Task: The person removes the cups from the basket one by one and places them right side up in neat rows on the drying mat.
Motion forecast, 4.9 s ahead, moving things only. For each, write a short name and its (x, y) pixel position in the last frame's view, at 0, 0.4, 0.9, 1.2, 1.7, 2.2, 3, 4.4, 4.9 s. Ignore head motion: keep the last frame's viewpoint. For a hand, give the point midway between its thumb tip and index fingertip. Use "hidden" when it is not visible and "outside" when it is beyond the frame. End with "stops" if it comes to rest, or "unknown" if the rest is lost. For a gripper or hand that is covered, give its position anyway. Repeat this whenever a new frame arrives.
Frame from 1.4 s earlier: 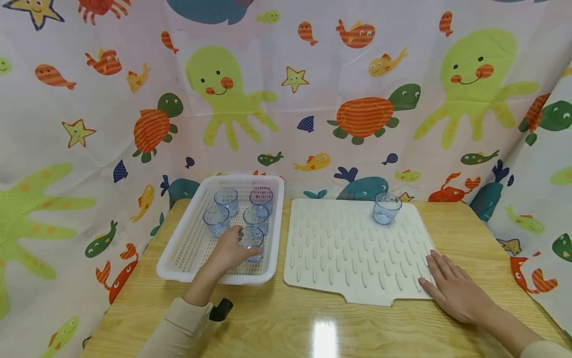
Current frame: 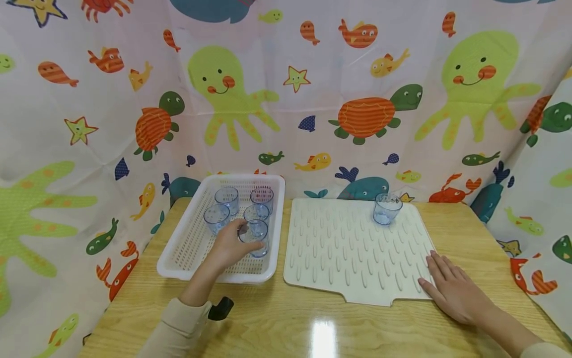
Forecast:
clear blue plastic cup: (255, 238) (256, 237) (258, 234) (258, 231) (260, 224) (261, 221) (272, 214) (316, 218) (326, 219)
left hand: (257, 231) (258, 230) (261, 226) (262, 223) (262, 217) (263, 213) (276, 208) (319, 211) (330, 212)

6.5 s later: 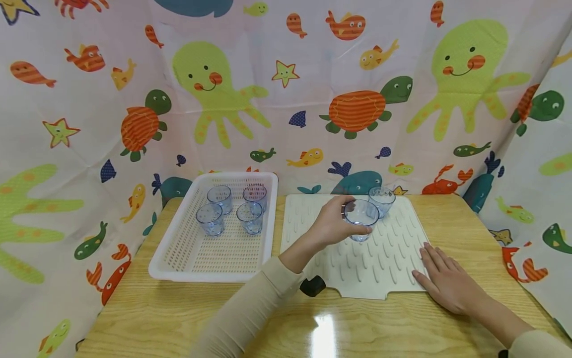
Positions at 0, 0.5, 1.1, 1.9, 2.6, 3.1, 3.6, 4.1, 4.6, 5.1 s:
clear blue plastic cup: (361, 219) (378, 223) (383, 225) (395, 229) stops
left hand: (364, 213) (380, 217) (385, 218) (397, 222) (399, 222) (399, 223) (393, 221) (378, 224) (372, 225) (369, 224)

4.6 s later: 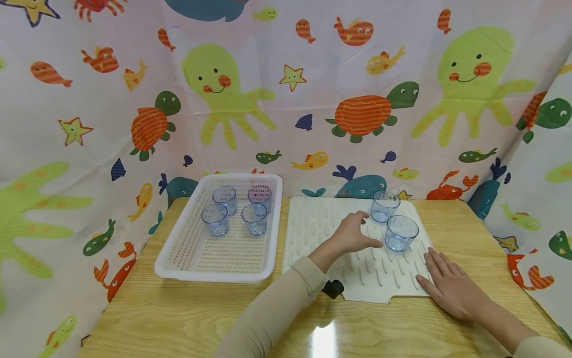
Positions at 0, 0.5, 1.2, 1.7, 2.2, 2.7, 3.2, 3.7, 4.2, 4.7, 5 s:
left hand: (376, 228) (373, 227) (358, 223) (326, 210) (279, 191) (259, 195) (259, 204) (258, 209) stops

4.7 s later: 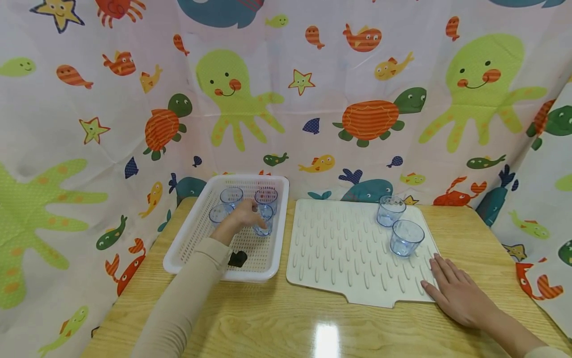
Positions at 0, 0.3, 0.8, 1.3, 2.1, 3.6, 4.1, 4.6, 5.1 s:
clear blue plastic cup: (263, 220) (261, 219) (259, 218) (264, 213) (270, 202) (315, 198) (321, 197) (335, 197) (348, 202)
left hand: (264, 214) (264, 214) (262, 212) (268, 207) (277, 195) (320, 192) (326, 191) (339, 191) (352, 196)

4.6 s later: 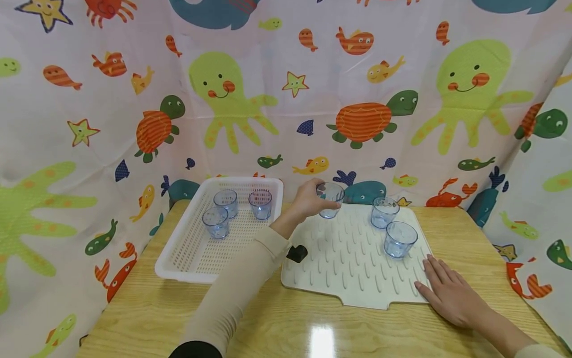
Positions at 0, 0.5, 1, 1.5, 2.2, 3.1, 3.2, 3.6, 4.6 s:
clear blue plastic cup: (330, 199) (342, 204) (347, 208) stops
left hand: (334, 193) (347, 197) (349, 201) (351, 202) (350, 202) (346, 200) (346, 201) (346, 201) (315, 197)

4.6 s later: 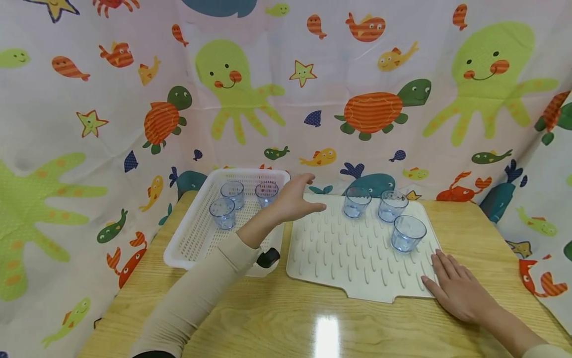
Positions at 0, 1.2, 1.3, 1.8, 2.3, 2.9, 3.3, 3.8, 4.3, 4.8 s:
left hand: (322, 190) (242, 188) (238, 188) (223, 192) (215, 193) (217, 195) (222, 201) (223, 203) (224, 208) (227, 209)

